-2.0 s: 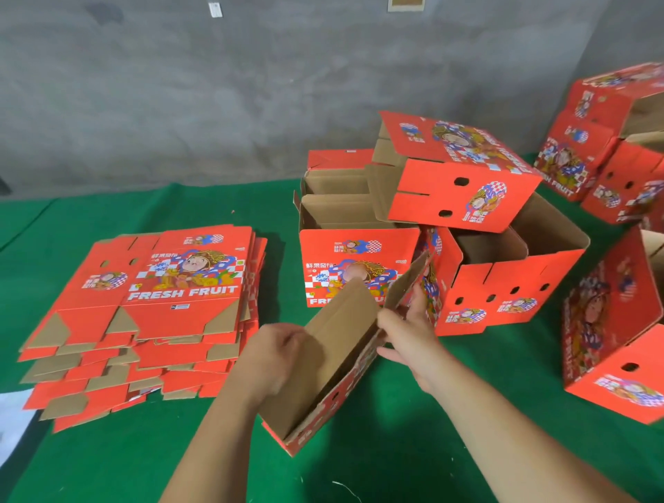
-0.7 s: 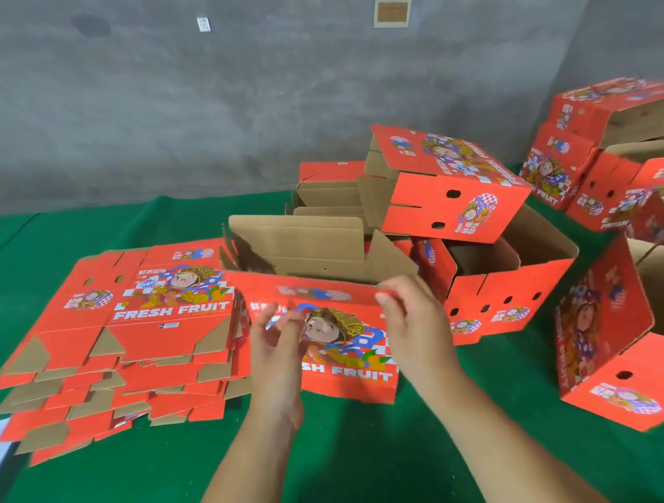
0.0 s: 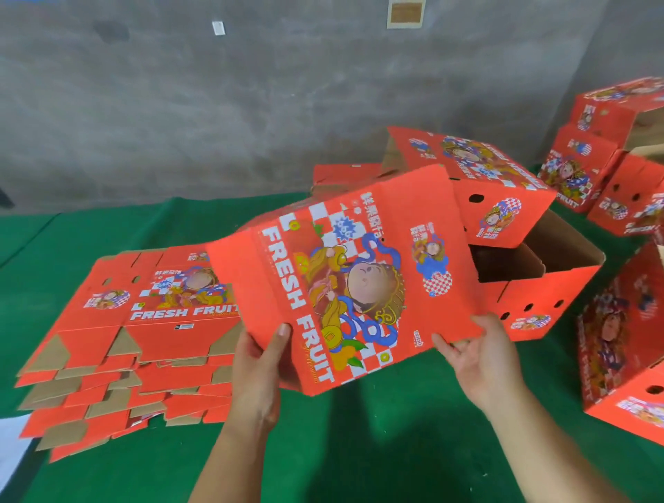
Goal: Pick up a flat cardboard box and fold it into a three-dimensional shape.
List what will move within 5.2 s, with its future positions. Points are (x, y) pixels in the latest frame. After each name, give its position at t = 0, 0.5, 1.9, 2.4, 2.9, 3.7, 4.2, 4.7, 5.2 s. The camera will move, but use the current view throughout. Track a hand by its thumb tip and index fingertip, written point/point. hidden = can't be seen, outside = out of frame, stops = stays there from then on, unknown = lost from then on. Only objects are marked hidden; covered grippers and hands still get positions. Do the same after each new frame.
red Fresh Fruit cardboard box: (348, 280) (349, 354) (392, 350) (410, 350) (403, 334) (391, 345) (403, 345) (402, 338) (404, 331)
left hand: (290, 322)/(279, 318) (334, 348)/(323, 335) (331, 321)/(315, 317) (377, 335)/(367, 350) (350, 288)/(348, 308) (307, 321)/(305, 295) (334, 353)/(344, 312) (365, 331)/(358, 305) (368, 312)/(345, 268)
right hand: (465, 318)/(462, 304) (394, 332)/(404, 286) (450, 345)/(465, 340) (443, 324)/(436, 294) (446, 299)/(470, 256) (418, 316)/(438, 264) (395, 335)/(421, 282) (404, 328)/(422, 273) (457, 338)/(455, 285)

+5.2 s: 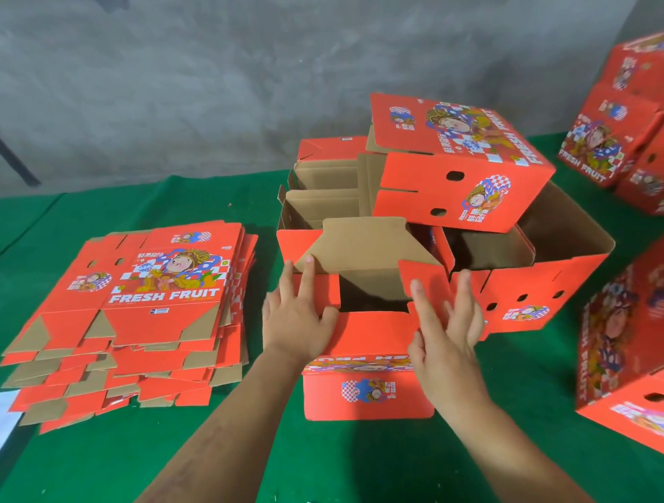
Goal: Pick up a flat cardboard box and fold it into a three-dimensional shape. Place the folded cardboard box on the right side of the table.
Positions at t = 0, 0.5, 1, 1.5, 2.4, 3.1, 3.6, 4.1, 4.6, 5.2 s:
red Fresh Fruit cardboard box: (365, 327) (368, 343) (369, 352) (357, 346) (386, 345) (458, 373) (540, 330) (537, 325) (549, 330) (596, 291)
left hand: (330, 304)/(308, 256) (308, 319)/(310, 287) (331, 331)/(299, 299) (268, 331)/(261, 298) (323, 409)/(324, 374) (396, 461)/(402, 437) (484, 390)/(485, 380) (461, 372)/(447, 341) (496, 372)/(492, 350) (578, 351)/(568, 342)
right hand: (425, 336)/(418, 280) (425, 282)/(408, 292) (389, 330)/(423, 289) (410, 311)/(403, 323) (460, 392)/(471, 368) (424, 439)/(494, 415) (469, 376)/(486, 383) (495, 401)/(521, 392) (440, 388)/(532, 373) (535, 363)/(598, 363)

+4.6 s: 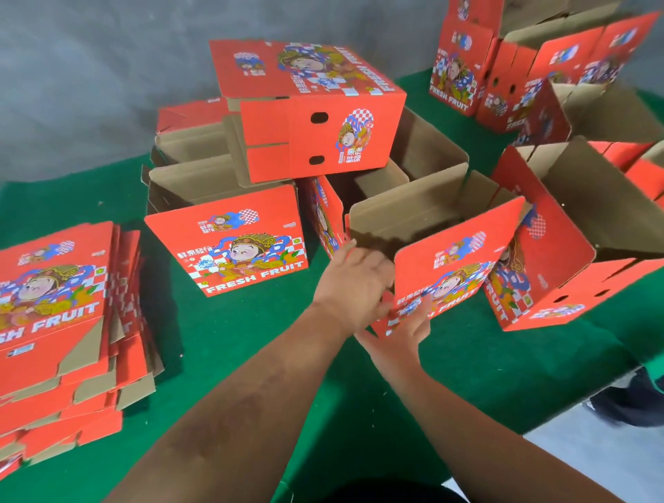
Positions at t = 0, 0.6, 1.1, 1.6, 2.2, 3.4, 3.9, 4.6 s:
red Fresh Fruit cardboard box: (436, 249) (463, 204) (464, 248) stops
red Fresh Fruit cardboard box: (47, 306) (47, 306) (47, 306) (47, 306) outside (90, 364) (132, 391) (133, 429)
left hand: (391, 298)/(385, 280) (445, 259)/(439, 253) (350, 289)/(360, 299) (151, 356)/(160, 343) (50, 406)/(51, 384) (75, 481)/(48, 497) outside outside
right hand: (353, 328)/(423, 289) (425, 280)/(471, 265) (364, 282)/(377, 268) (179, 351)/(168, 342) (85, 347)/(89, 359) (257, 335)/(219, 320) (309, 345)/(263, 326) (290, 297)/(271, 282)

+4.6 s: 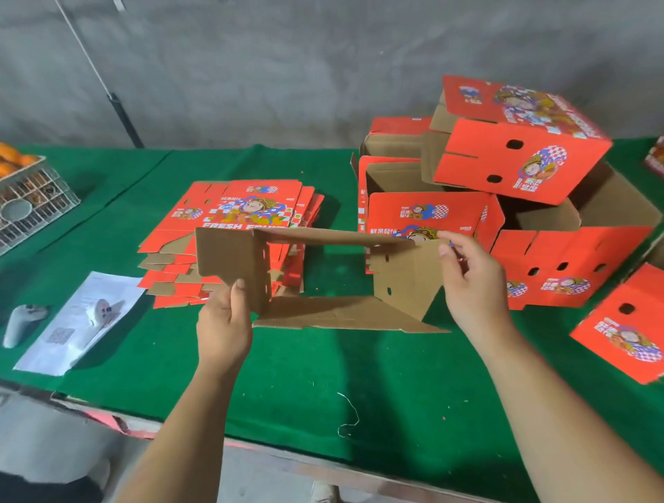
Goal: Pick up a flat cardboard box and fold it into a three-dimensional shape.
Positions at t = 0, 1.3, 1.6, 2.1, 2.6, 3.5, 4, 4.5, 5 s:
red Fresh Fruit cardboard box: (327, 278) (370, 270) (372, 286) (360, 283) (361, 285) (356, 281) (354, 292) (353, 291) (363, 297)
left hand: (236, 284)/(239, 312) (279, 233)/(284, 215) (282, 235)/(245, 200) (251, 216)/(268, 218) (286, 240)/(280, 198) (323, 227)/(314, 194) (328, 242)/(314, 214) (311, 223)/(301, 223) (297, 243)/(304, 239)
right hand: (447, 248)/(436, 235) (429, 250)/(454, 197) (438, 254)/(423, 248) (447, 239)/(423, 239) (410, 257)/(438, 224) (397, 265)/(389, 236) (365, 249)/(390, 216) (379, 231)/(405, 219) (424, 240)/(411, 257)

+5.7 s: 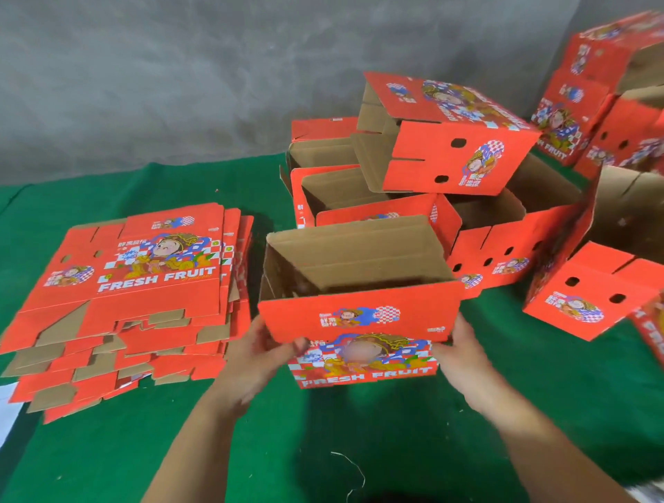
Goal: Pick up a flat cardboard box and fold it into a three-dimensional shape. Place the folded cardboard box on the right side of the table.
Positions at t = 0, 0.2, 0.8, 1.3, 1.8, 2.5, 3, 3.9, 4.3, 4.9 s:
red Fresh Fruit cardboard box: (360, 303) (406, 304) (510, 270) (532, 258) (388, 266) stops
red Fresh Fruit cardboard box: (124, 275) (124, 275) (124, 275) (124, 275) (124, 275) (124, 275) (142, 284) (158, 292) (222, 278) (245, 281)
left hand: (308, 345)/(294, 320) (303, 298)/(326, 310) (406, 321)/(418, 309) (408, 328)/(405, 311) (331, 308)/(338, 302) (236, 333)/(231, 303) (215, 322)/(221, 305) (233, 336)/(233, 311) (202, 337)/(142, 327) (248, 354)/(249, 356)
right hand: (433, 347)/(425, 317) (479, 345)/(472, 320) (405, 356)/(492, 342) (479, 292)/(529, 292) (336, 305)/(343, 299) (274, 345)/(268, 337) (276, 340)/(273, 337) (257, 310)/(256, 311) (332, 289)/(331, 280) (317, 291)/(322, 273)

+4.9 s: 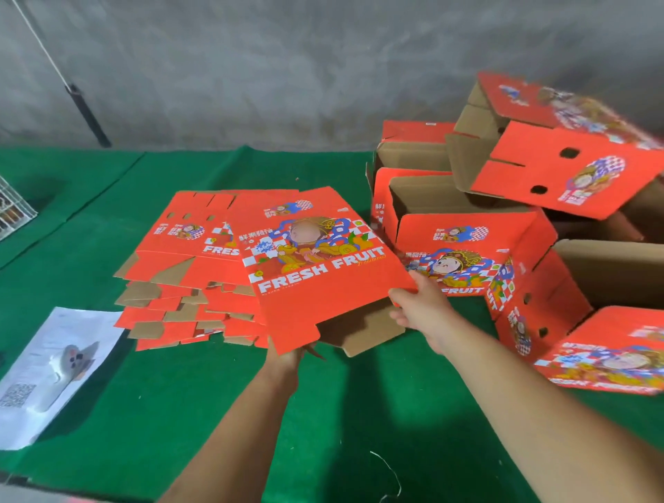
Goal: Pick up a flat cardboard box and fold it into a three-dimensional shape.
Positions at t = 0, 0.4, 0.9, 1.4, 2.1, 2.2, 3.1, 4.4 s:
red Fresh Fruit cardboard box: (316, 268) (336, 270) (361, 269) (380, 276) (447, 299) (450, 296) (439, 296) (438, 303)
left hand: (314, 335)/(315, 338) (332, 314)/(277, 287) (390, 332)/(368, 281) (345, 255)/(297, 210) (393, 308)/(395, 298) (396, 299)/(402, 309) (361, 264)/(360, 288) (397, 261)/(395, 221)
right hand: (390, 291)/(396, 275) (355, 296)/(402, 274) (412, 302)/(396, 271) (466, 268)/(453, 244) (509, 289)/(511, 254) (520, 283)/(532, 247) (530, 290)/(537, 323) (519, 330)/(514, 282)

